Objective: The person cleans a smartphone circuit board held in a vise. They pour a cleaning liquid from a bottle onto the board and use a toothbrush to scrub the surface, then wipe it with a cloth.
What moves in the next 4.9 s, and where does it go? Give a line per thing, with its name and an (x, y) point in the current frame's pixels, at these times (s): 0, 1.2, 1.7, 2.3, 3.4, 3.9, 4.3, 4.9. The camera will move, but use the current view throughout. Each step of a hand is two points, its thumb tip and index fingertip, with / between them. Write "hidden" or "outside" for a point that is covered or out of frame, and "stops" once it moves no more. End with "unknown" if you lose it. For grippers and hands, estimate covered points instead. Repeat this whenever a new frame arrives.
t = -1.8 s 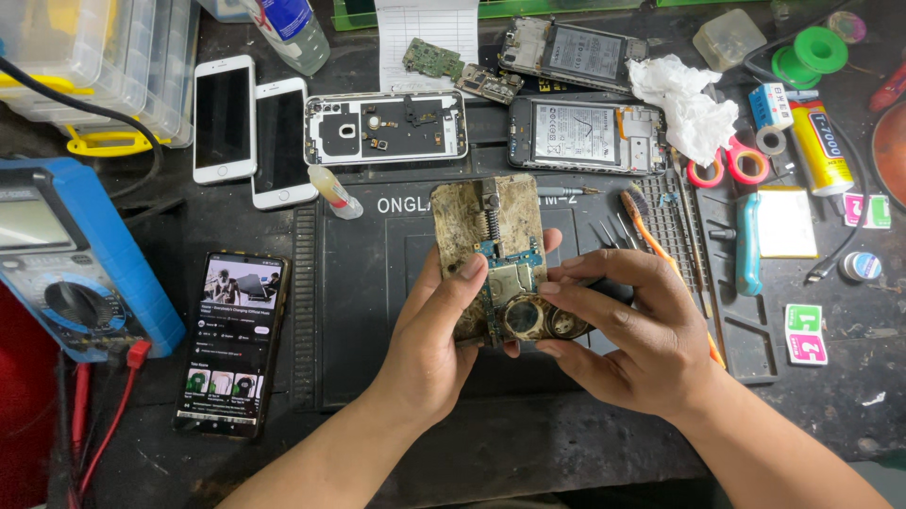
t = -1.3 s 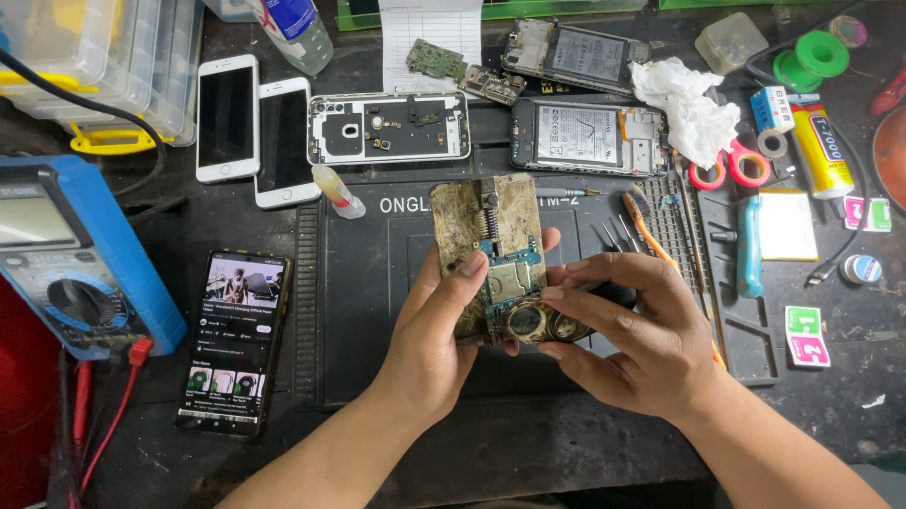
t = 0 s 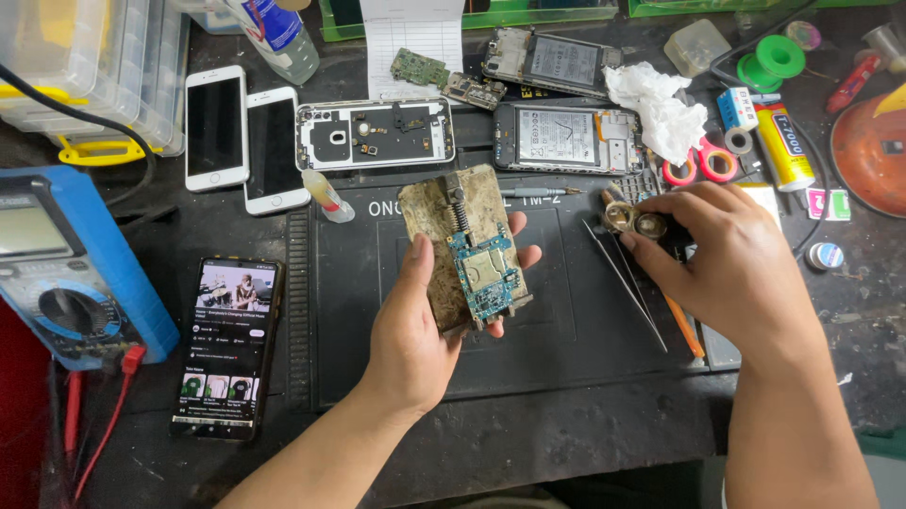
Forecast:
worn metal vise with blue circuit board: (464, 249) (464, 260) (463, 256) (484, 260) (488, 276) (480, 275) (489, 273) (480, 264)
left hand: (422, 243)/(490, 212) (410, 273)/(497, 223) (414, 273)/(482, 216) (473, 264)/(428, 217) (466, 259)/(443, 216) (464, 264)/(438, 218) (469, 266)/(442, 214) (495, 301)/(433, 201)
right hand: (632, 245)/(646, 217) (532, 343)/(524, 318) (525, 343)/(538, 307) (517, 328)/(533, 256) (522, 356)/(536, 288) (520, 363)/(547, 300) (524, 364)/(541, 302) (527, 337)/(542, 250)

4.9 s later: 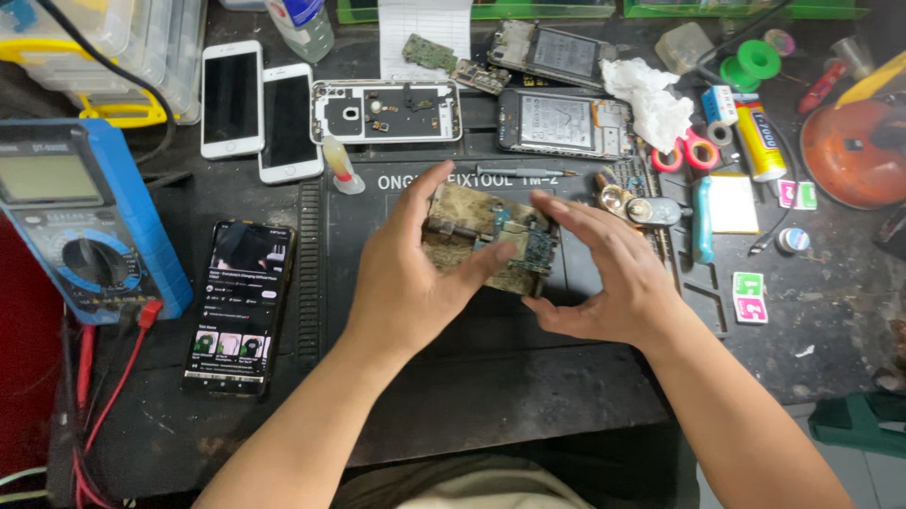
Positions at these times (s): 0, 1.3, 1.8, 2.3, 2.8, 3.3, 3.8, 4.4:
blue and black soldering iron: hidden outside outside outside (863, 409) (851, 390) (867, 405) (816, 400)
right hand: (529, 302)/(549, 216) outside outside outside (847, 396)/(861, 399) (834, 393)/(842, 398) (852, 398)/(867, 403) (793, 389)/(808, 372)

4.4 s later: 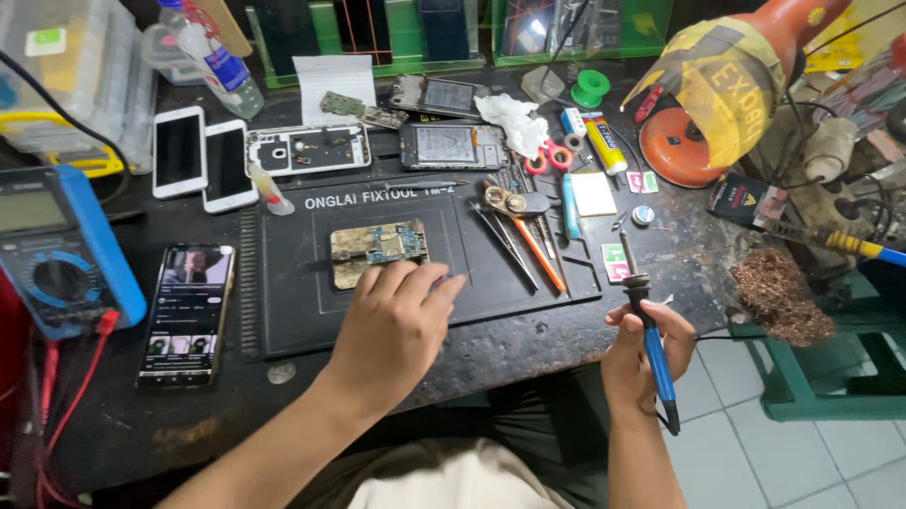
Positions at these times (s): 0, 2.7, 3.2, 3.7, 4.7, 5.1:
syringe of yellow flux: (269, 189) (293, 178) (359, 193) (384, 186) (406, 208) (441, 235)
metal tweezers: (501, 242) (501, 242) (501, 242) (488, 220) (517, 258) (532, 289)
left hand: (446, 307)/(462, 285) (302, 196)/(292, 181) (377, 215)/(360, 210) (393, 206)/(389, 180) (413, 209)/(414, 211) (453, 236)/(449, 240)

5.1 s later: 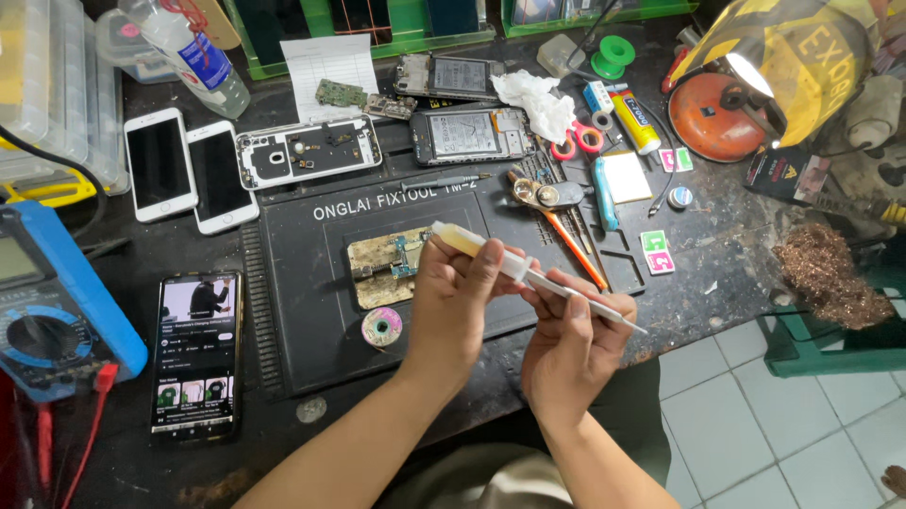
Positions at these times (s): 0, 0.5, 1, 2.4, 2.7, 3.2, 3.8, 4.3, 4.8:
syringe of yellow flux: (481, 250) (499, 270) (497, 269) (469, 250) (471, 249) (471, 252) (471, 254) (463, 251) (289, 189)
metal tweezers: (583, 301) (583, 304) (584, 305) (511, 256) (511, 255) (507, 256) (505, 258) (514, 259) (464, 260)
left hand: (496, 251)/(486, 252) (530, 276)/(506, 275) (529, 276)/(505, 277) (521, 268)/(474, 281) (520, 268)/(474, 280) (521, 271)/(476, 281) (524, 273)/(478, 279) (524, 277)/(468, 277) (314, 200)/(295, 185)
right hand: (583, 307)/(588, 304) (598, 309)/(592, 307) (596, 308)/(588, 305) (542, 283)/(529, 263) (542, 283)/(529, 266) (543, 283)/(531, 269) (544, 284)/(531, 268) (540, 283)/(528, 266) (492, 275)/(475, 261)

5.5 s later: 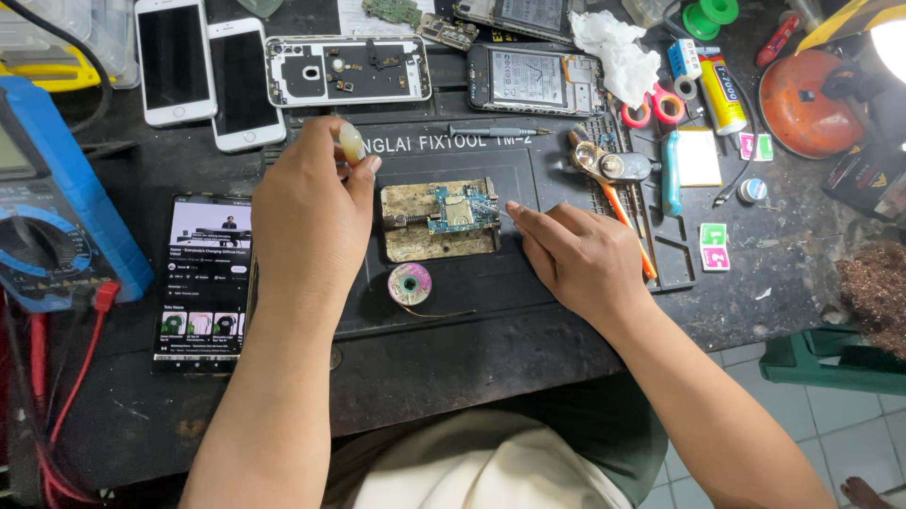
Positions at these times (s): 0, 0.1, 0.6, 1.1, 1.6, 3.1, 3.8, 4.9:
syringe of yellow flux: (350, 144) (357, 147) (362, 142) (362, 142) (362, 142) (359, 146) (218, 135) (372, 142)
metal tweezers: (504, 211) (504, 211) (506, 216) (503, 213) (502, 212) (585, 197) (604, 219) (602, 222)
left hand: (366, 171)/(351, 159) (368, 171)/(346, 140) (388, 173)/(318, 91) (436, 186)/(431, 179) (439, 189)/(430, 190) (381, 169)/(346, 149) (243, 162)/(199, 141) (364, 157)/(359, 134)
right hand: (529, 238)/(513, 219) (531, 237)/(514, 219) (531, 234)/(517, 219) (525, 238)/(513, 220) (523, 235)/(514, 218) (590, 223)/(589, 191) (607, 240)/(615, 211) (602, 241)/(609, 209)

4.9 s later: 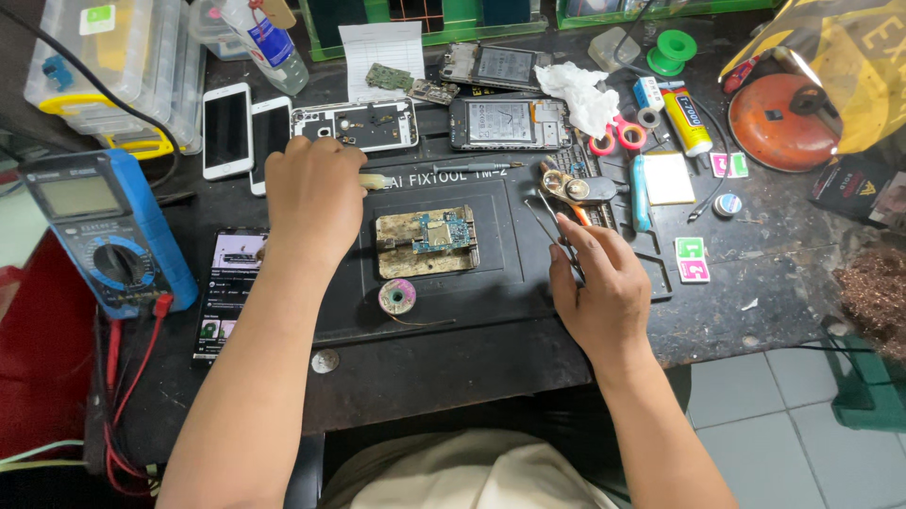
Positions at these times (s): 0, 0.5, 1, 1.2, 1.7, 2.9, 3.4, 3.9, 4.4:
solder wire spool with pink label: (396, 296) (396, 296) (399, 297) (399, 297) (407, 292) (436, 284) (419, 270) (422, 273) (405, 264)
left hand: (363, 195)/(359, 177) (406, 313)/(409, 276) (394, 339)/(405, 291) (397, 336)/(408, 295) (407, 322)/(421, 287) (463, 287)/(459, 299) (456, 273)/(451, 282) (461, 270)/(460, 277) (444, 261)/(445, 269)
right hand: (561, 253)/(562, 224) (549, 255)/(552, 238) (551, 275)/(555, 266) (510, 303)/(510, 292) (426, 335)/(434, 299) (477, 300)/(479, 284) (472, 274)/(473, 267) (484, 266)/(474, 264) (501, 246)/(489, 258)

